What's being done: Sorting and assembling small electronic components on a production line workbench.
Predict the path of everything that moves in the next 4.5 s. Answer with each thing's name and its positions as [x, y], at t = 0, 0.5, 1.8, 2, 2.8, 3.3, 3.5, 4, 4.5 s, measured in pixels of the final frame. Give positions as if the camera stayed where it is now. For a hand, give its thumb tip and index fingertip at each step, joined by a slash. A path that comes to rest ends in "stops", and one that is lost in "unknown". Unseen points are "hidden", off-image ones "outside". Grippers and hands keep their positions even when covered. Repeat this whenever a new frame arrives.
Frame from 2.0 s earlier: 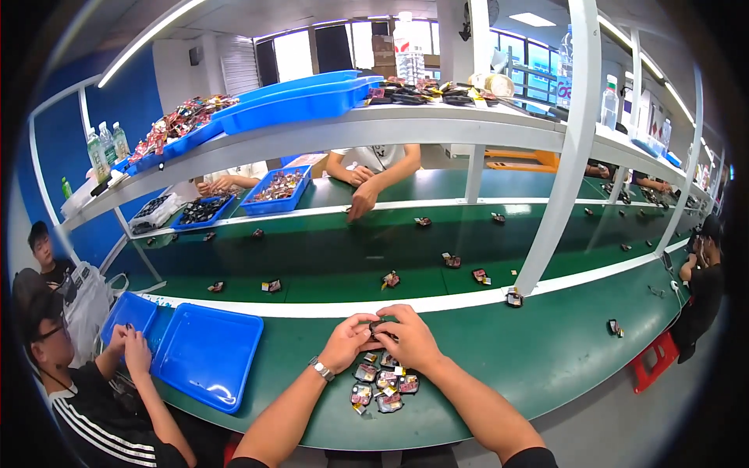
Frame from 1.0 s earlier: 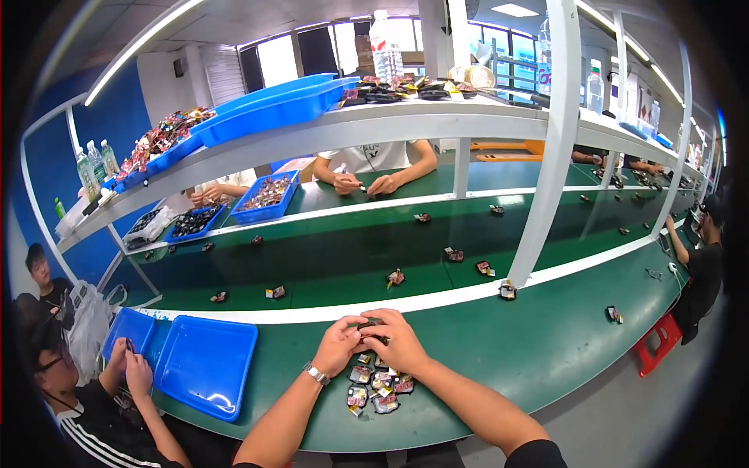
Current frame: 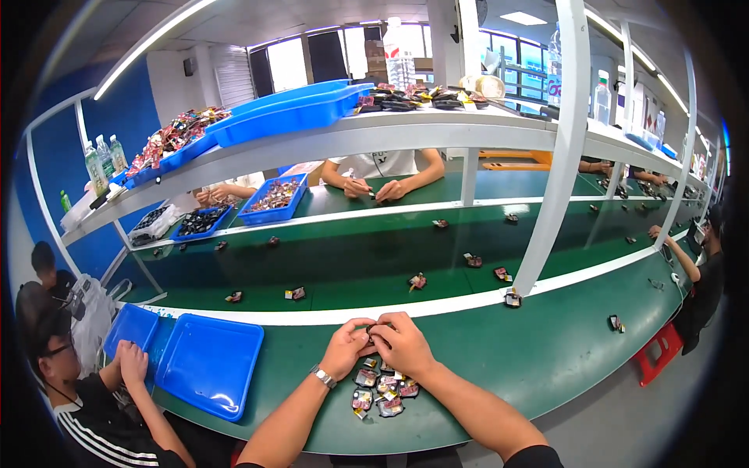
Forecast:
small black electronic module: [372, 332] [369, 333] [488, 256] [485, 253] hidden hidden hidden hidden hidden
small black module with battery and wires: [417, 281] [417, 281] [417, 281] [417, 281] [417, 281] [446, 289] [430, 321] hidden hidden
small black module with battery and wires: hidden hidden [401, 336] [401, 336] [377, 335] stops
right hand: [378, 337]/[377, 331] [377, 338]/[375, 330] [489, 260]/[503, 252] [485, 259]/[497, 248] [397, 342]/[378, 312] [444, 296]/[452, 278] [434, 325]/[439, 305] [383, 338]/[377, 328] [386, 345]/[384, 339]

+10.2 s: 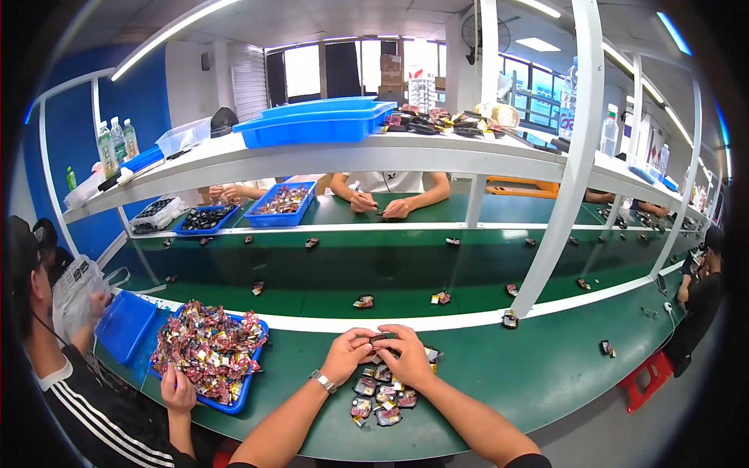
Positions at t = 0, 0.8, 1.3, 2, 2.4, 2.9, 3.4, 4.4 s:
small black module with battery and wires: [377, 342] [368, 343] [369, 342] [372, 338] [384, 340] [387, 340] [446, 299] [479, 302]
small black module with yellow-tipped battery: [440, 298] [440, 298] [440, 298] [440, 298] [440, 298] [440, 298] [440, 298] [483, 301]
right hand: [381, 351]/[377, 343] [380, 345]/[380, 337] [381, 344]/[383, 338] [377, 346]/[376, 339] [380, 340]/[383, 333] [377, 344]/[379, 337] [441, 293]/[450, 289] [462, 305]/[469, 284]

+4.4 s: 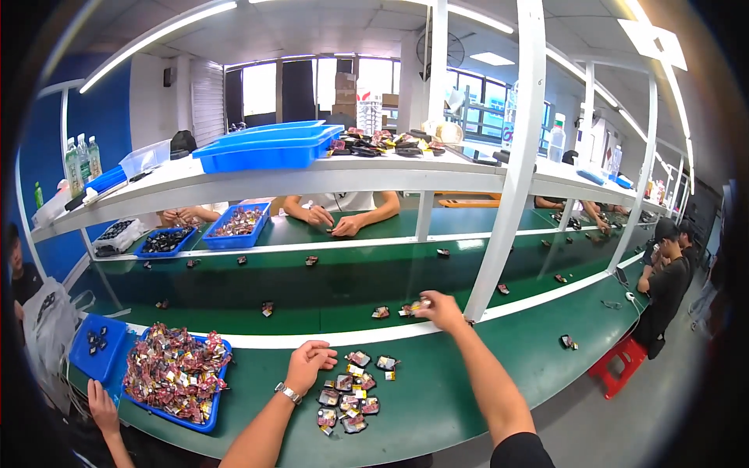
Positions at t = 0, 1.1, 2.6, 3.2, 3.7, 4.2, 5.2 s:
small black module with yellow-tipped battery: [421, 304] [340, 346] stops
right hand: [417, 314]/[422, 295] [330, 355]/[334, 346] [341, 363]/[338, 359] [342, 363]/[340, 360] [337, 363]/[334, 358] [335, 363]/[332, 357] [337, 359]/[334, 352]

